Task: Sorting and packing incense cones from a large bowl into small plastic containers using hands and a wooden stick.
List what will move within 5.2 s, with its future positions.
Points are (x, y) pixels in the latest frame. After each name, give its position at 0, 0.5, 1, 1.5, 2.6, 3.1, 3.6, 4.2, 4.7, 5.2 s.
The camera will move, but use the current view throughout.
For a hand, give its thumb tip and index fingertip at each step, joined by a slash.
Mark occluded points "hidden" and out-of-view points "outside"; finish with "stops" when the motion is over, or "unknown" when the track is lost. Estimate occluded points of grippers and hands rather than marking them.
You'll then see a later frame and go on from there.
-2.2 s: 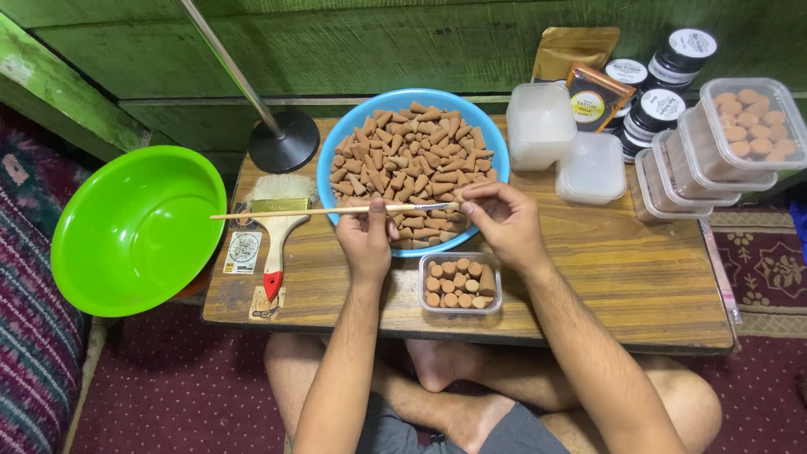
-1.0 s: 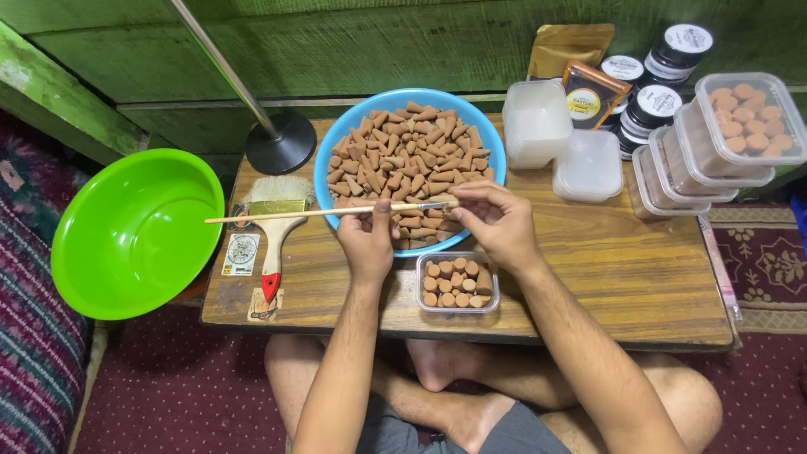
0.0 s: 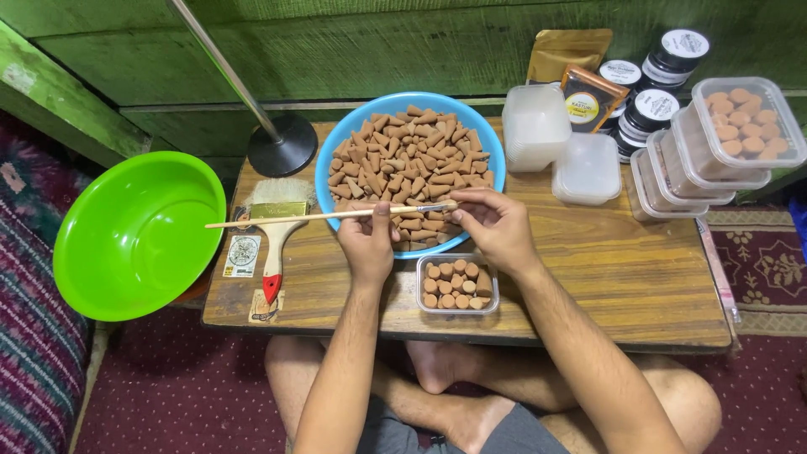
thin long wooden paintbrush: (330, 216) (331, 215) (331, 216) (331, 219) (315, 286) (317, 284) (318, 283) stops
brown incense cone: (450, 204) (450, 206) (451, 207) (461, 198) (441, 269) (427, 279) hidden hidden hidden hidden
left hand: (383, 200)/(386, 210) (383, 200)/(385, 209) (385, 202)/(388, 211) (376, 200)/(382, 208) (360, 253)/(361, 260) (365, 250)/(366, 256) stops
right hand: (451, 213)/(450, 193) (449, 215)/(447, 194) (453, 214)/(453, 195) (463, 204)/(466, 186) (454, 276)/(445, 261) (432, 281)/(425, 276) (434, 281)/(429, 279) (458, 282)/(433, 272) (448, 283)/(432, 281) (479, 266)/(455, 263)

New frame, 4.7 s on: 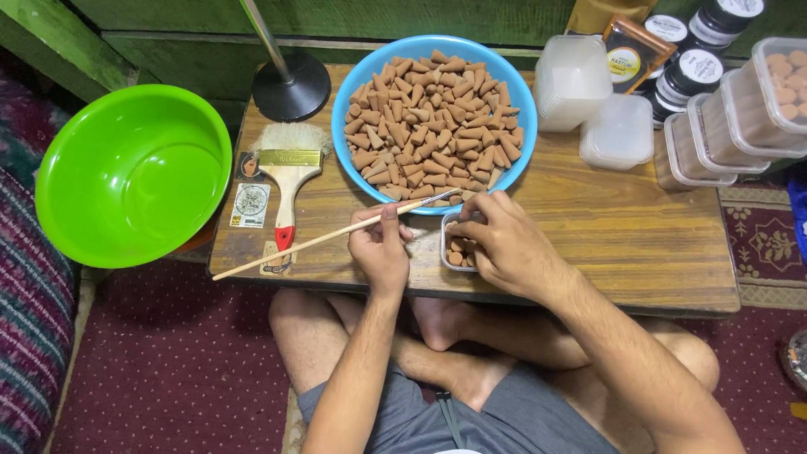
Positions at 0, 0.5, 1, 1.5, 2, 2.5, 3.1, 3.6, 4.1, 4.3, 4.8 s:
thin long wooden paintbrush: (337, 233) (338, 230) (319, 199) (276, 178) (273, 171) (273, 171) (266, 172) stops
brown incense cone: hidden hidden hidden hidden (417, 107) (422, 90) hidden hidden hidden hidden hidden
brown incense cone: hidden hidden hidden hidden hidden hidden hidden hidden (375, 162) (377, 158) (407, 137)
left hand: (389, 203)/(388, 211) (388, 201)/(386, 210) (379, 168)/(381, 180) (327, 136)/(327, 145) (319, 130)/(324, 140) (317, 130)/(323, 140) (303, 131)/(308, 139) stops
right hand: (474, 240)/(457, 237) (505, 224)/(481, 220) (540, 192)/(517, 190) (473, 129)/(469, 124) (423, 108)/(426, 102) (431, 95)/(424, 71) (376, 130)/(376, 122) (395, 129)/(395, 123) (393, 154)/(387, 145) (393, 155)/(390, 151) (427, 133)/(417, 138)

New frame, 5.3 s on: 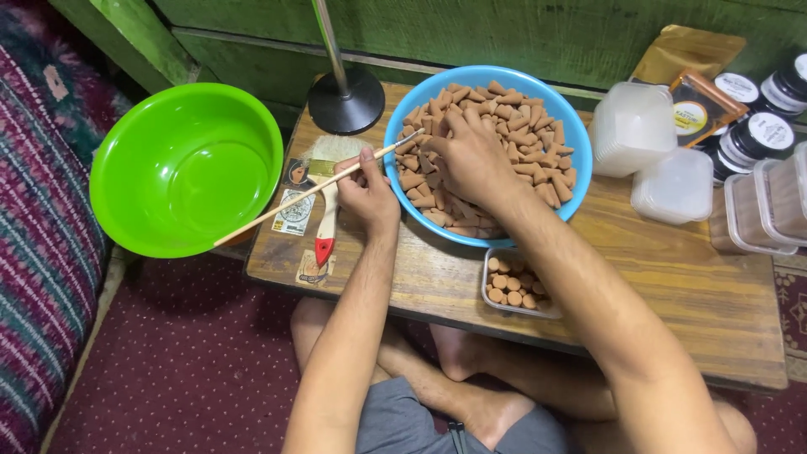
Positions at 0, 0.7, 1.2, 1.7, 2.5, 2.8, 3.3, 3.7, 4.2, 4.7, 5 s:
thin long wooden paintbrush: (319, 187) (317, 188) (319, 187) (319, 187) (317, 193) (346, 197) (390, 194) (409, 179) (410, 180) (411, 180) (399, 185)
brown incense cone: hidden hidden hidden (459, 162) (487, 165) (523, 159) (532, 171) (529, 178) (528, 183) (531, 185) (543, 177)
left hand: (364, 152)/(369, 164) (363, 152)/(369, 162) (364, 150)/(370, 161) (365, 149)/(370, 160) (365, 158)/(370, 166) (399, 167)/(401, 176) (451, 168)/(449, 179) (476, 168)/(472, 178) (467, 168)/(461, 179) (461, 170)/(459, 181) (447, 165)/(448, 178)
right hand: (440, 162)/(434, 150) (463, 165)/(458, 156) (454, 156)/(451, 146) (476, 159)/(468, 158) (496, 179)/(496, 136) (532, 174)/(537, 144) (537, 186)/(544, 156) (535, 194)/(541, 166) (530, 198)/(536, 173) (532, 198)/(535, 176) (549, 192)/(558, 169)

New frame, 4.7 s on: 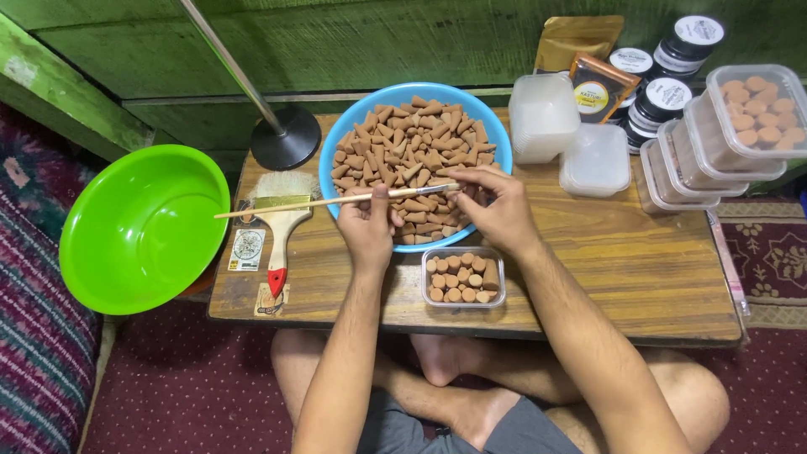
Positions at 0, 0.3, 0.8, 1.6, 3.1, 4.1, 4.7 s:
brown incense cone: (448, 184) (457, 176) (452, 181) (464, 170) (454, 184) stops
right hand: (453, 196)/(448, 176) (467, 188)/(466, 165) (462, 194)/(462, 171) (475, 182)/(474, 163) (459, 196)/(461, 169) (455, 195)/(457, 167) (454, 198)/(454, 175)

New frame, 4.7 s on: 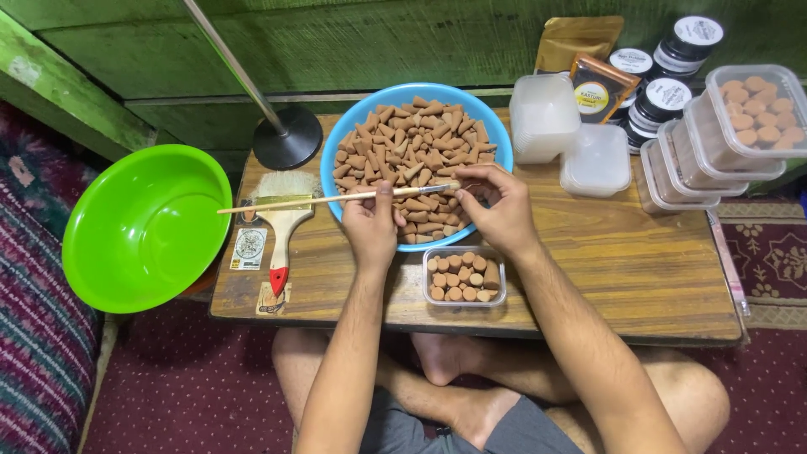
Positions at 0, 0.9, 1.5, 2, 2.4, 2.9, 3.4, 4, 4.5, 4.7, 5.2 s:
right hand: (455, 196)/(454, 173) (467, 184)/(470, 167) (452, 199)/(456, 172) (448, 200)/(453, 170) (457, 195)/(462, 168) (466, 184)/(466, 177) (462, 187)/(460, 173) (467, 183)/(468, 167) (467, 181)/(467, 173) stops

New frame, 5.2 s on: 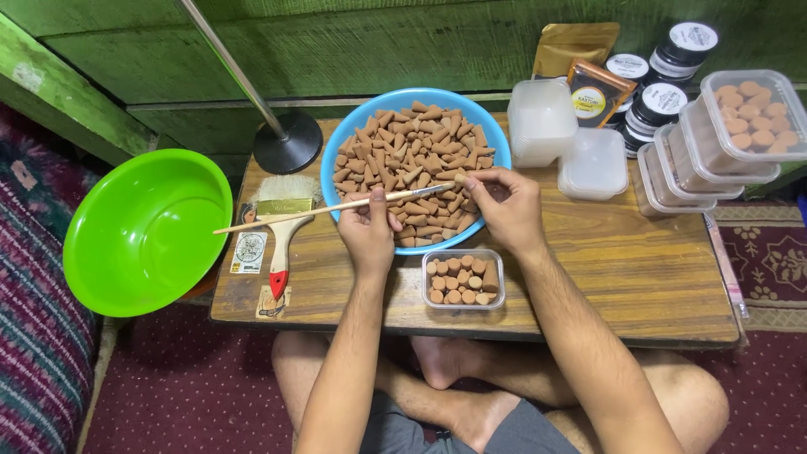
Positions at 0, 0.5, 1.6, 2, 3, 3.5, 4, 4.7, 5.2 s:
brown incense cone: (460, 179) (476, 178) (460, 182) (451, 189) (463, 173) (470, 172) (475, 171) (458, 181) (462, 177)
right hand: (467, 183)/(465, 177) (471, 191)/(482, 165) (465, 193)/(465, 169) (451, 203)/(450, 182) (473, 183)/(475, 166) (475, 184)/(478, 160) (481, 181)/(485, 158) (460, 193)/(461, 176) (472, 186)/(472, 173)

